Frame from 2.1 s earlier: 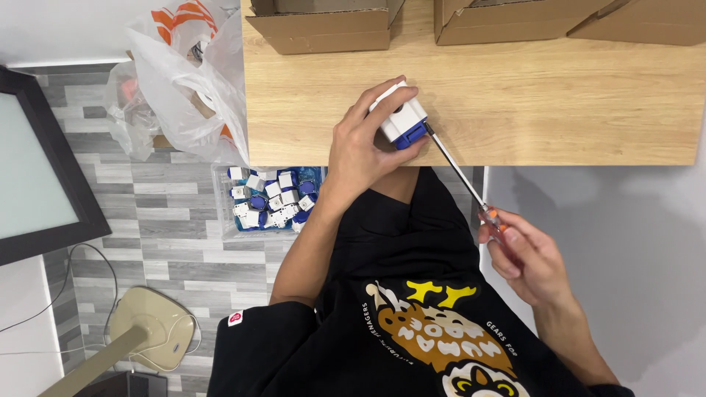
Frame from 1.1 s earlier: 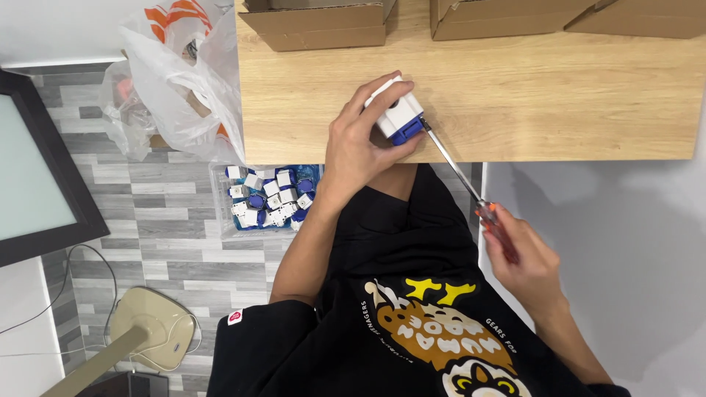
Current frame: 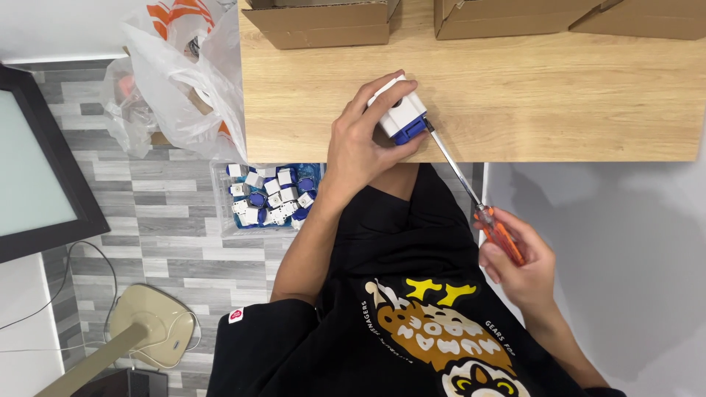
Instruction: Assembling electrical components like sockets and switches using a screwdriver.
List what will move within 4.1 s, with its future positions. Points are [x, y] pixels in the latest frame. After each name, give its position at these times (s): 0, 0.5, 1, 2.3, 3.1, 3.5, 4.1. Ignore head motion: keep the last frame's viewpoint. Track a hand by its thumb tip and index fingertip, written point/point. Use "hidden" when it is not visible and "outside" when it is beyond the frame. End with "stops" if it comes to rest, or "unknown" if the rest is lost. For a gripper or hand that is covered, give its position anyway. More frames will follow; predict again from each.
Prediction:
right hand: [490, 241]/[496, 210] [491, 235]/[487, 214] [504, 228]/[473, 217] [491, 242]/[488, 216] [500, 239]/[489, 213] [496, 237]/[481, 214] [509, 223]/[480, 214]

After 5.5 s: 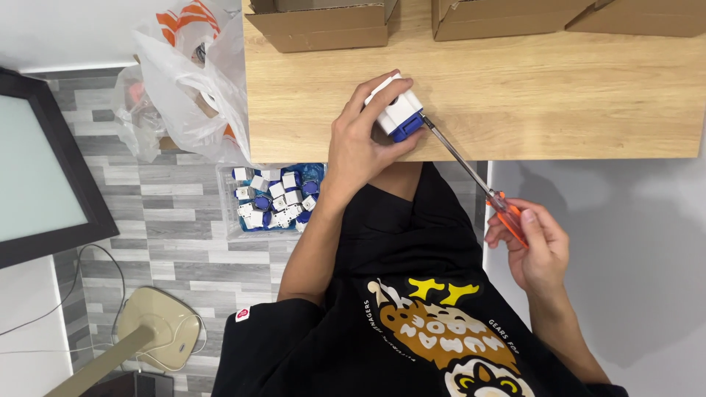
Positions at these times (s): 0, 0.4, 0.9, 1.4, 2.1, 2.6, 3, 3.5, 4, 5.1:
orange-handled screwdriver: [481, 184] [505, 186] [470, 187] [472, 191] [492, 182] [498, 176] [497, 183] [494, 189] [493, 193] [497, 202]
small metal screw: [422, 116] [433, 112] [394, 113] [394, 130] hidden hidden hidden hidden hidden hidden
left hand: [425, 130]/[410, 84] [426, 134]/[404, 81] [385, 142]/[405, 111] [388, 121]/[414, 116] [331, 66]/[331, 26] [426, 135]/[418, 79] [440, 103]/[411, 95] [428, 167]/[433, 102] [429, 161]/[427, 106] [431, 160]/[426, 105]
right hand: [526, 215]/[508, 203] [532, 229]/[541, 213] [506, 230]/[512, 209] [505, 231]/[509, 210] [519, 223]/[522, 205] [535, 218]/[532, 199] [534, 221]/[536, 205] [531, 224]/[534, 209] [529, 225]/[531, 210] [532, 236]/[537, 221]

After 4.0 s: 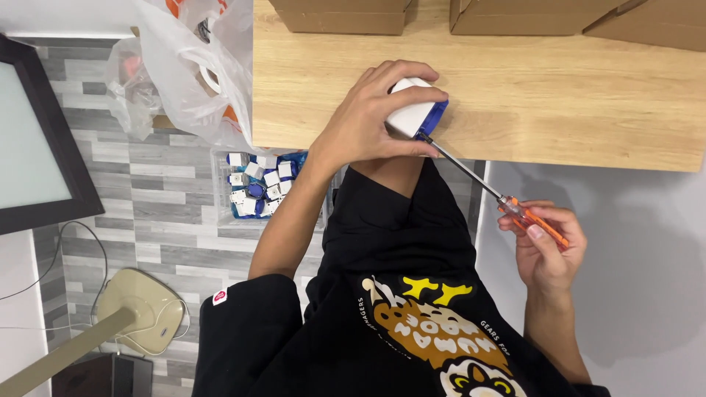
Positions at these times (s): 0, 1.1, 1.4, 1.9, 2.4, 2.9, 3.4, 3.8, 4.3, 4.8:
orange-handled screwdriver: [498, 195] [503, 204] [505, 206] [504, 203] [504, 197] [513, 191] [511, 188] [517, 180] stops
right hand: [531, 229]/[535, 214] [535, 241]/[542, 226] [536, 244]/[544, 229] [548, 232]/[542, 218] [543, 220]/[527, 206] [532, 214]/[550, 203] [555, 202]/[545, 202] [548, 215]/[567, 208] [555, 203]/[558, 194] [564, 207]/[561, 189]

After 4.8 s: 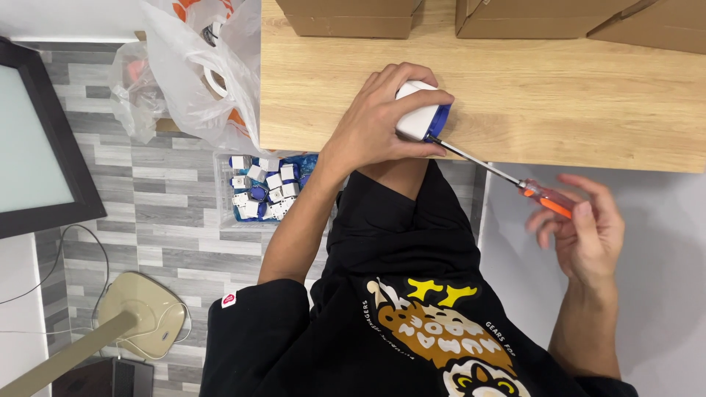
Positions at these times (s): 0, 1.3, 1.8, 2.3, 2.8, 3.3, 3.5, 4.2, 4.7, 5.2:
right hand: [568, 209]/[565, 191] [553, 209]/[572, 200] [566, 204]/[553, 190] [560, 210]/[562, 187] [547, 212]/[561, 201] [554, 211]/[543, 202] [542, 216]/[558, 201] [543, 217]/[560, 204] [559, 208]/[541, 202] [558, 217]/[556, 195]

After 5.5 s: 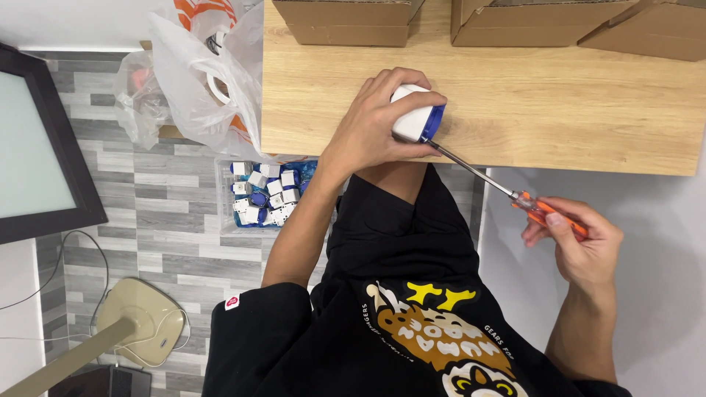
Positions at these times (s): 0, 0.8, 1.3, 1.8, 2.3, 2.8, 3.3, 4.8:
orange-handled screwdriver: [509, 192] [526, 186] [474, 178] [468, 183] [473, 188] [480, 188] [512, 166] [528, 182]
small metal screw: [425, 140] [444, 128] [425, 114] [424, 131] hidden hidden hidden hidden
left hand: [440, 153]/[442, 103] [441, 152]/[441, 97] [402, 138]/[444, 102] [424, 136]/[461, 119] [430, 106]/[467, 101] [394, 26]/outside [426, 150]/[437, 96] [450, 152]/[448, 103]
right hand: [550, 215]/[540, 204] [551, 228]/[569, 219] [498, 222]/[510, 208] [491, 224]/[500, 211] [494, 228]/[505, 216] [499, 227]/[512, 215] [544, 214]/[549, 203] [588, 205]/[584, 196]

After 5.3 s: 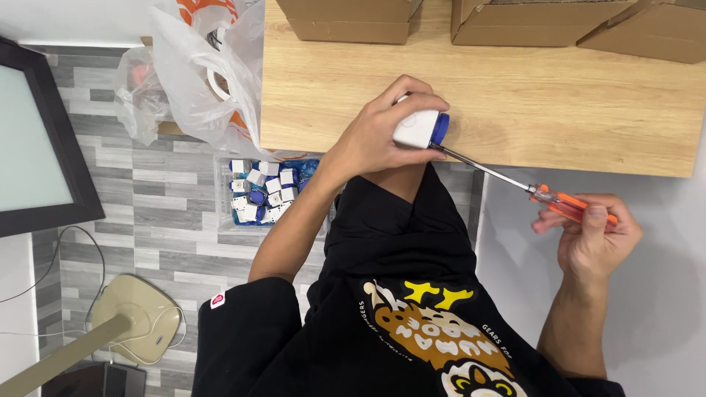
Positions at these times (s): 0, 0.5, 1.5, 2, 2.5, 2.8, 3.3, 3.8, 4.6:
right hand: [596, 204]/[573, 203] [574, 210]/[583, 197] [556, 212]/[576, 203] [569, 206]/[577, 193] [575, 204]/[561, 197] [558, 212]/[577, 203] [579, 200]/[565, 199] [569, 215]/[581, 199] [589, 201]/[567, 192]

